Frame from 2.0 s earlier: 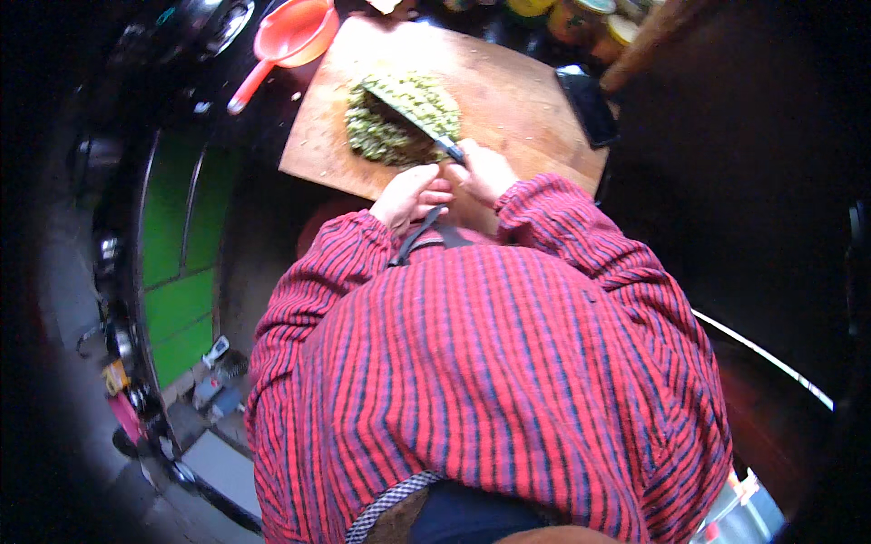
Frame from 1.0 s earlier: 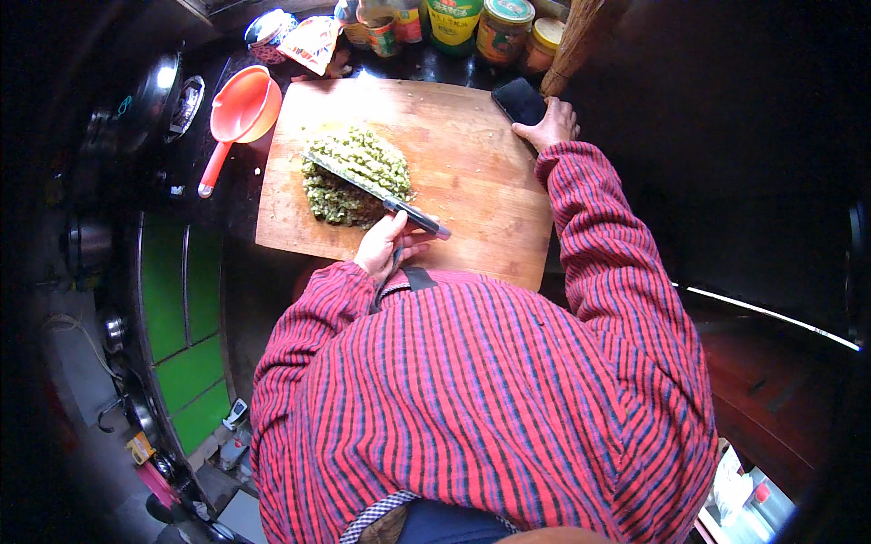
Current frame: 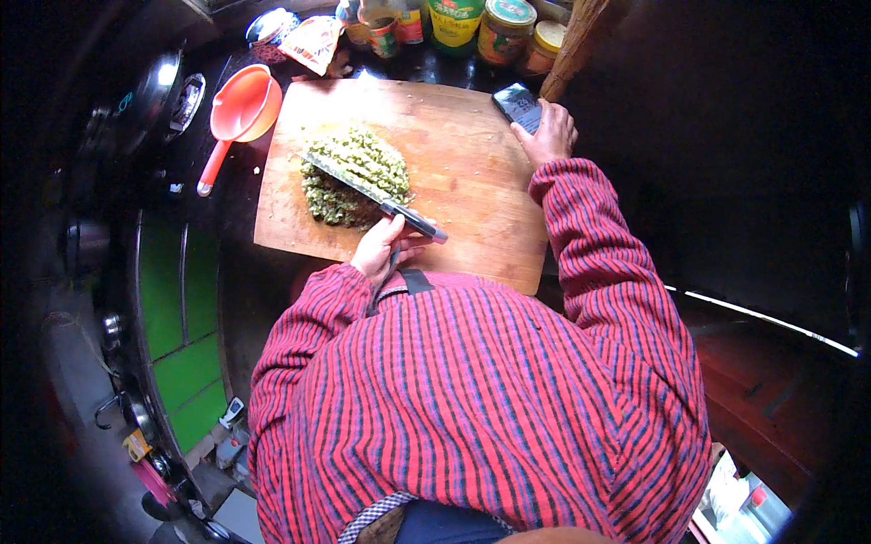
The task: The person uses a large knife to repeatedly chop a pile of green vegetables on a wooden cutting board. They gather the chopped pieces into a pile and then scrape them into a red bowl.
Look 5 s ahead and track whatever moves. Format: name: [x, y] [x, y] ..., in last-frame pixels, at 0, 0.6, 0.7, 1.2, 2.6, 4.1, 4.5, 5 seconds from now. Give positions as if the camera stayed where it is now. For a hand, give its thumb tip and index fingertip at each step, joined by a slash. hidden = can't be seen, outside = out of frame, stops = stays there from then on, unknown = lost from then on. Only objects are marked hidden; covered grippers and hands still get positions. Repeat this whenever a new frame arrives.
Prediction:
large cleaver with dark handle: [372, 192] [361, 179] [352, 177] [366, 171] [353, 166] [356, 165] [366, 171] [365, 165]
right hand: [515, 128]/[538, 106] [401, 227]/[402, 223] [396, 228]/[392, 219] [395, 234]/[390, 219] [392, 236]/[387, 213] [390, 231]/[389, 211] [398, 234]/[396, 216] [397, 235]/[392, 212]

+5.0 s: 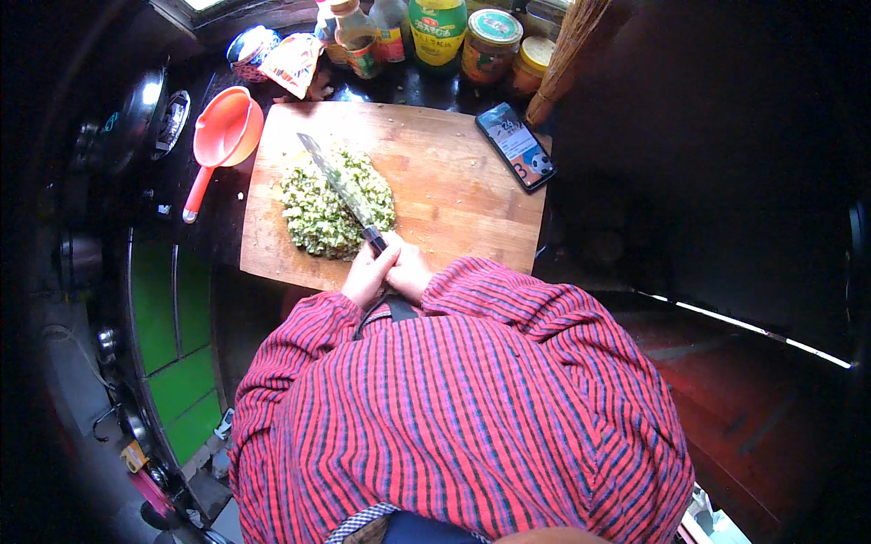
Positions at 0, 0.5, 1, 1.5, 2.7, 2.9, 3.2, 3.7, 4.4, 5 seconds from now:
large cleaver with dark handle: [346, 196] [333, 203] [334, 217] [335, 224] [335, 219] [337, 215] [341, 208] [346, 197] [361, 189] [369, 177]
left hand: [395, 248]/[395, 242] [398, 249]/[400, 253] [392, 251]/[397, 259] [394, 249]/[399, 256] [393, 249]/[396, 263] [395, 245]/[400, 259] [381, 244]/[390, 248] [348, 251]/[358, 245] [343, 260]/[349, 254] [336, 243]/[335, 225]
right hand: [380, 265]/[374, 242] [373, 267]/[371, 250] [382, 275]/[374, 259] [380, 279]/[373, 266] [383, 272]/[376, 258] [379, 271]/[372, 262] [375, 253]/[377, 243] [384, 243]/[390, 226] [402, 229]/[406, 216] [411, 221]/[415, 210]

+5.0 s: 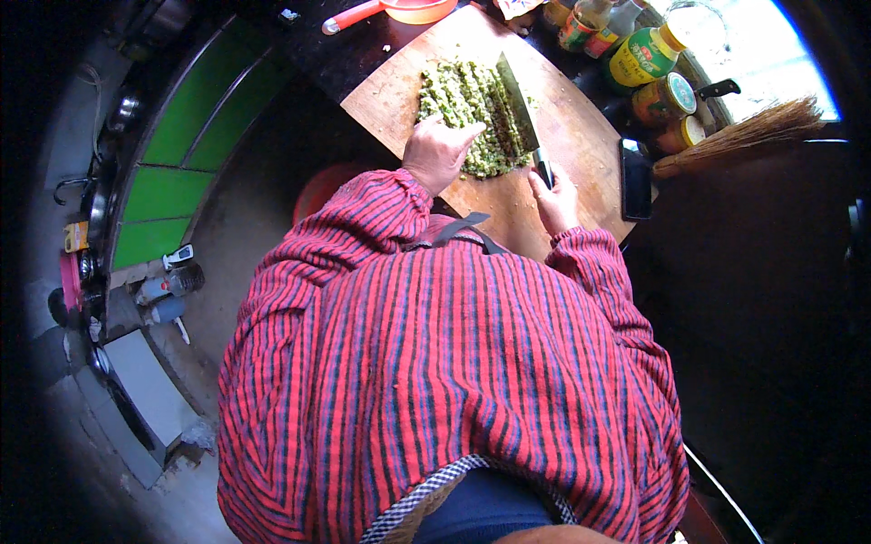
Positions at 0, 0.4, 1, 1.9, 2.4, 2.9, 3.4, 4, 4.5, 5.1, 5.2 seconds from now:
large cleaver with dark handle: [521, 116] [532, 112] [492, 115] [568, 131] [581, 150] [545, 141] [530, 113] [515, 115] [427, 130] [439, 119] [427, 109]
pile of chopped green vegetables: [474, 117] [474, 117] [474, 117] [474, 117] [474, 117] [516, 111] [502, 102] [445, 109] stops
left hand: [469, 142]/[480, 128] [458, 144]/[476, 111] [458, 152]/[470, 124] [446, 153]/[456, 131] [428, 171]/[440, 153] [408, 179]/[421, 160] [412, 192]/[420, 176] [424, 190]/[428, 183] [442, 177]/[447, 185] [478, 164]/[479, 176] [473, 165]/[474, 178]
right hand: [531, 176]/[537, 170] [527, 165]/[535, 163] [502, 173]/[512, 166] [580, 186]/[576, 189] [587, 196]/[582, 200] [531, 176]/[541, 177] [530, 157]/[536, 155] [519, 157]/[524, 160] [450, 177]/[452, 174] [451, 175]/[452, 170] [446, 177]/[445, 171]

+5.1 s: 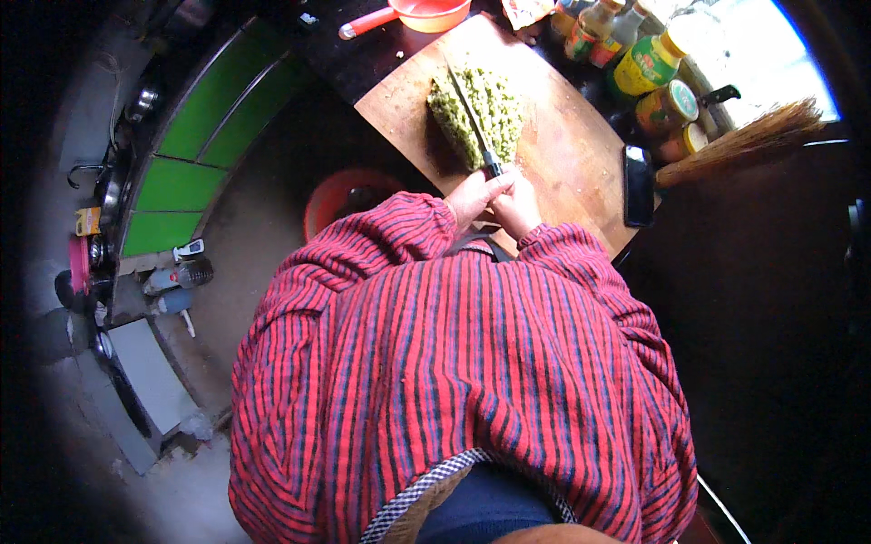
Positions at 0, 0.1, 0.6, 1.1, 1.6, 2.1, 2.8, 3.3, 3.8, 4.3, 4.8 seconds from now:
large cleaver with dark handle: [475, 125] [464, 114] [480, 121] [546, 144] [527, 145] [522, 146] [533, 145] [405, 154] [365, 169] [354, 188] [353, 202]
pile of chopped green vegetables: [475, 114] [475, 114] [475, 114] [475, 114] [475, 114] [466, 121] [479, 126] [505, 119] stops
left hand: [512, 176]/[512, 189] [507, 176]/[507, 189] [514, 187]/[518, 196] [447, 144]/[458, 146] [436, 141]/[444, 136] [513, 149]/[500, 113] [336, 142]/[328, 120] [284, 217]/[274, 204] [299, 220]/[288, 203] [399, 242]/[376, 197] [379, 232]/[355, 190]
right hand: [484, 184]/[485, 179] [478, 186]/[477, 179] [488, 194]/[492, 178] [554, 193]/[544, 204] [534, 185]/[520, 195] [523, 178]/[508, 189] [542, 182]/[524, 188] [448, 183]/[450, 197] [398, 185]/[408, 201] [396, 188]/[391, 216] [397, 200]/[396, 228]

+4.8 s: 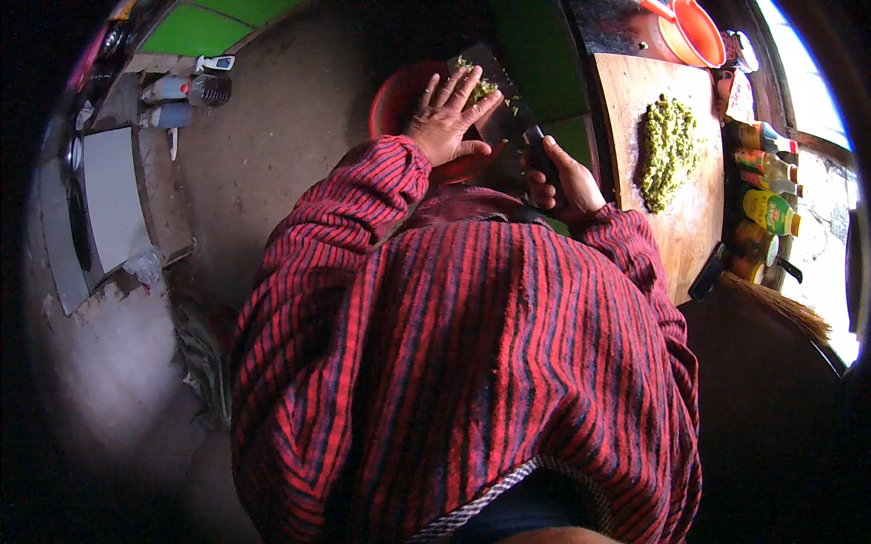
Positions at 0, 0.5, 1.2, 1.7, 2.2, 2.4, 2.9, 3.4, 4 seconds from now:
large cleaver with dark handle: [498, 103] [513, 119] [517, 121] [505, 132] [504, 135] [506, 134] [645, 145] [694, 204] [679, 147]
left hand: [490, 151]/[499, 94] [471, 113]/[459, 69] [478, 108]/[467, 70] [528, 181]/[545, 123] [497, 162]/[506, 104] [473, 147]/[472, 92] [455, 90]/[454, 90] [600, 138]/[618, 106] [663, 141]/[657, 103]
right hand: [548, 137]/[525, 162] [565, 153]/[542, 176] [563, 157]/[548, 184] [540, 175]/[556, 168] [532, 174]/[547, 163] [543, 179]/[558, 167] [642, 213]/[633, 210] [684, 241]/[665, 240] [681, 185]/[667, 196]

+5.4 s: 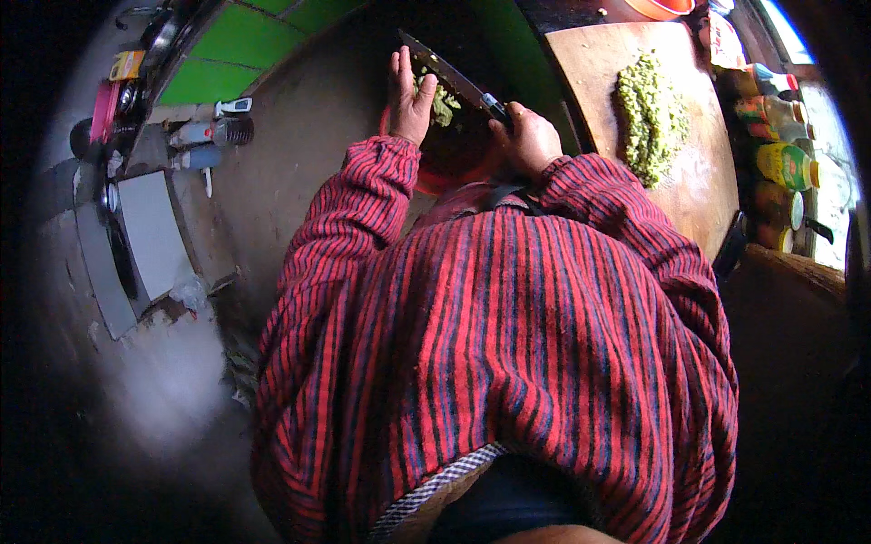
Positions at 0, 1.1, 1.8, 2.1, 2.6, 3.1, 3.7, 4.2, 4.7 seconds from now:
large cleaver with dark handle: [455, 78] [679, 184] [636, 163] [639, 160] [628, 110] [476, 101] [628, 94] [690, 142] [617, 107]
pile of chopped green vegetables: [652, 116] [652, 116] [639, 93] [631, 80] [638, 76] [681, 127] [681, 127] [681, 127] [630, 92]
left hand: [433, 76]/[402, 48] [608, 159]/[641, 115] [629, 172]/[655, 139] [646, 160]/[667, 134] [638, 126]/[647, 78] [451, 112]/[417, 82] [503, 99]/[492, 61] [615, 106]/[615, 55] [609, 110]/[607, 55]
right hand: [492, 124]/[509, 120] [657, 228]/[647, 231] [607, 210]/[603, 219] [615, 207]/[612, 213] [611, 190]/[613, 191] [525, 144]/[535, 136] [632, 168]/[631, 162] [677, 186]/[672, 188] [612, 164]/[610, 167]

